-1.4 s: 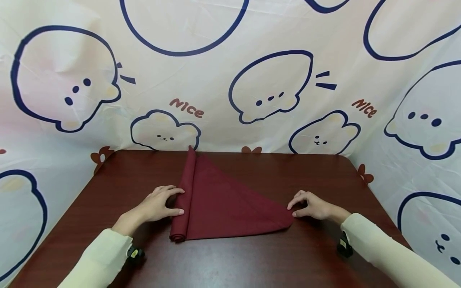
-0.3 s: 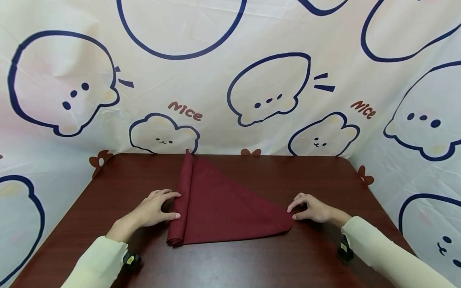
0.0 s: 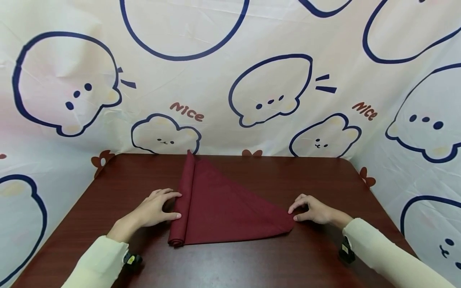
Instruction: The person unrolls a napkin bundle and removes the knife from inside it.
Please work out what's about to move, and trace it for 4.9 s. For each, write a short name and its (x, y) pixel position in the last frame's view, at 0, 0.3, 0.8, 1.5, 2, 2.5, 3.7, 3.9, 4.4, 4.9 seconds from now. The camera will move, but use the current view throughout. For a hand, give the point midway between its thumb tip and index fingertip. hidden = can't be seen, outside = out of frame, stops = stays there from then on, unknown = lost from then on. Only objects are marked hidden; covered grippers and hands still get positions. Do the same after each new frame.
left hand: (177, 205) (178, 203) (185, 198) (190, 205) (190, 206) (188, 207) (177, 205) (175, 205) (170, 206) (170, 207)

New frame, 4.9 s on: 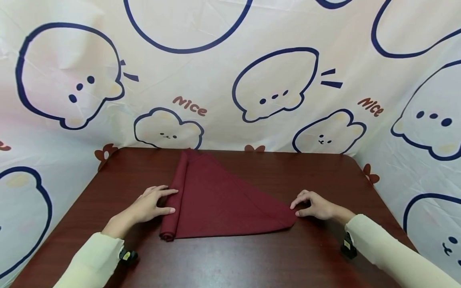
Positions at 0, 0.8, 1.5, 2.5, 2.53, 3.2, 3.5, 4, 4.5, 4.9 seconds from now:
left hand: (173, 201) (180, 196) (181, 200) (168, 200) (168, 200) (168, 201) (168, 201) (167, 200) (168, 199) (174, 206)

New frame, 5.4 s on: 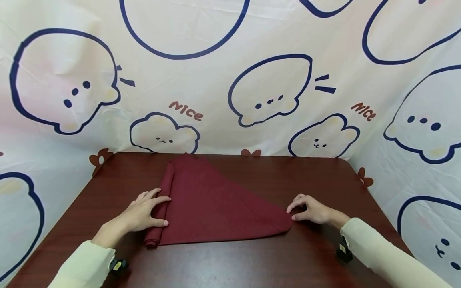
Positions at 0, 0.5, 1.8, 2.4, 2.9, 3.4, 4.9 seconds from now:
left hand: (165, 212) (159, 211) (152, 211) (158, 217) (152, 216) (145, 214) (144, 215)

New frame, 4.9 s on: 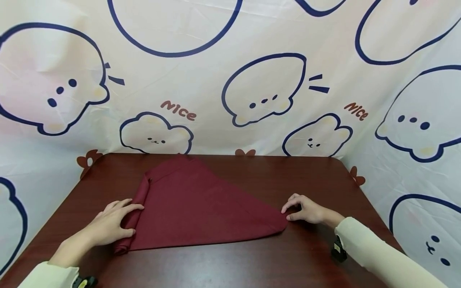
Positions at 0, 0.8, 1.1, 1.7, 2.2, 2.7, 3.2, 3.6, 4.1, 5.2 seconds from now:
metal table knife: hidden (139, 185) (138, 185) (139, 186) (138, 186) (138, 186) (138, 187) (137, 187) (137, 187) (130, 189)
left hand: (135, 219) (122, 217) (121, 219) (121, 219) (131, 222) (125, 222) (122, 221) (119, 220) (119, 221) (113, 220)

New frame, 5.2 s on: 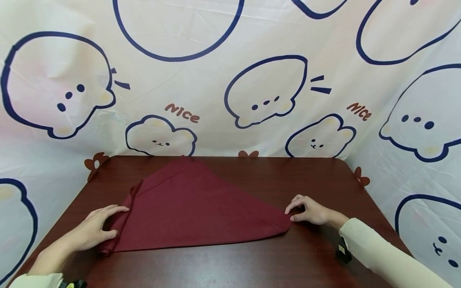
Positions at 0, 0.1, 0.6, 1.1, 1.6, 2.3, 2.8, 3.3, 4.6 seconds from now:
metal table knife: (135, 190) (134, 191) (134, 192) (133, 192) (134, 191) (133, 192) (134, 192) (132, 193) (121, 197)
left hand: (119, 221) (118, 221) (117, 221) (117, 221) (119, 218) (122, 224) (120, 224) (116, 224) (105, 220)

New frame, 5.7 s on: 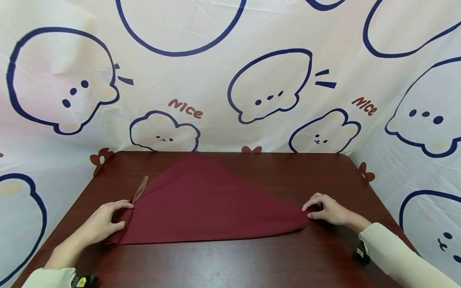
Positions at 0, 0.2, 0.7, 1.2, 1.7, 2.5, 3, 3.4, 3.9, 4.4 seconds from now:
dark red cloth napkin: (203, 205) (211, 205) (226, 206) stops
metal table knife: (139, 192) (145, 192) (162, 191) (162, 191) (161, 191) (158, 192) (157, 193) (149, 194) stops
left hand: (126, 216) (133, 215) (150, 214) (151, 213) (154, 217) (149, 218) (144, 216) (136, 215) stops
right hand: (300, 213) (307, 215) (324, 215) stops

